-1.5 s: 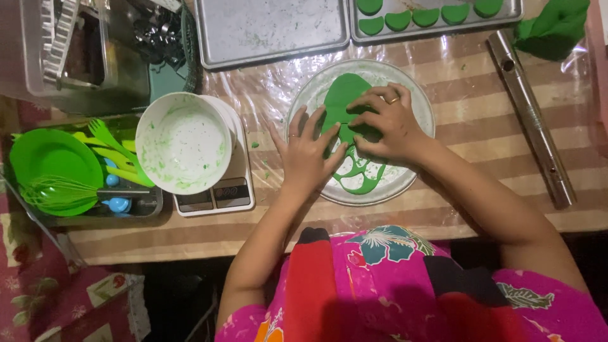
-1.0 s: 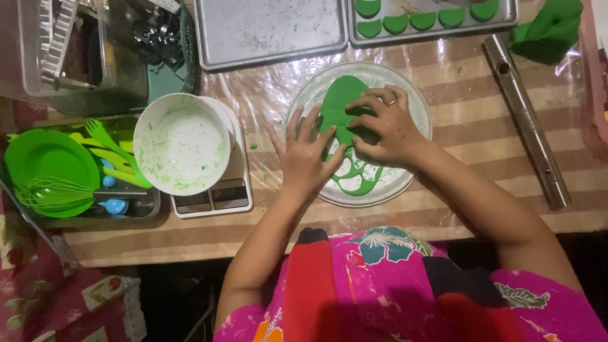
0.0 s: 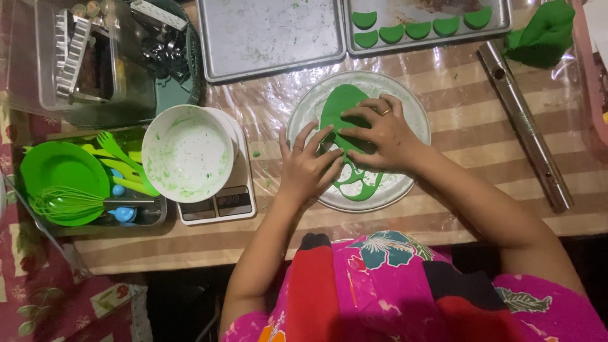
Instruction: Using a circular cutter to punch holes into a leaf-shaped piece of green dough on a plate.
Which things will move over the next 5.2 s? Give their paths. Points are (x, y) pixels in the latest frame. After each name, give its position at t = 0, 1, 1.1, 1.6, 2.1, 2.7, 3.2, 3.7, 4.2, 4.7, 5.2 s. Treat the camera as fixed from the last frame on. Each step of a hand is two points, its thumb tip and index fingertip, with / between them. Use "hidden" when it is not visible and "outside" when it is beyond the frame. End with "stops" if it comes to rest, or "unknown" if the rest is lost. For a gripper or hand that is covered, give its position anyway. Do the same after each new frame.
left hand: (341, 157)/(340, 154) (341, 157)/(340, 147) (341, 157)/(341, 150) (340, 156)/(341, 154) (340, 157)/(342, 146) (345, 152)/(336, 136) (346, 151)/(337, 137) (344, 151)/(338, 139) (343, 152)/(337, 137) (337, 152)/(332, 137) (334, 150)/(330, 139)
right hand: (346, 152)/(338, 133) (345, 153)/(340, 133) (344, 153)/(341, 133) (347, 150)/(345, 132) (348, 149)/(347, 133) (347, 150)/(347, 132) (349, 148)/(348, 132) (348, 146)/(351, 133) (349, 145)/(351, 133) (345, 151)/(339, 131) (343, 152)/(336, 137)

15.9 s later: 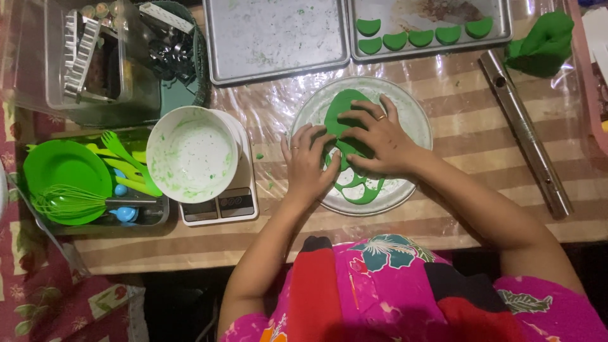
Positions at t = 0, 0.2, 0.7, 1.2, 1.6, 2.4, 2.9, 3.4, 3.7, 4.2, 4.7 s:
small round metal cutter: (343, 147) (346, 148) (348, 149) (347, 153) (345, 153) (345, 160) (344, 162) (343, 162) (344, 161) (348, 158) (343, 160)
left hand: (338, 154)/(333, 139) (338, 153)/(333, 140) (340, 155)/(337, 144) (345, 157)/(342, 153) (344, 156)/(340, 155) (352, 166)/(346, 137) stops
right hand: (344, 156)/(341, 137) (345, 162)/(343, 139) (351, 153)/(353, 150) (346, 163)/(344, 147) (343, 157)/(344, 141) (347, 164)/(342, 157) (346, 168)/(341, 161) (343, 171)/(339, 159) (343, 169)/(340, 158) (343, 170)/(345, 154) (345, 171)/(337, 159)

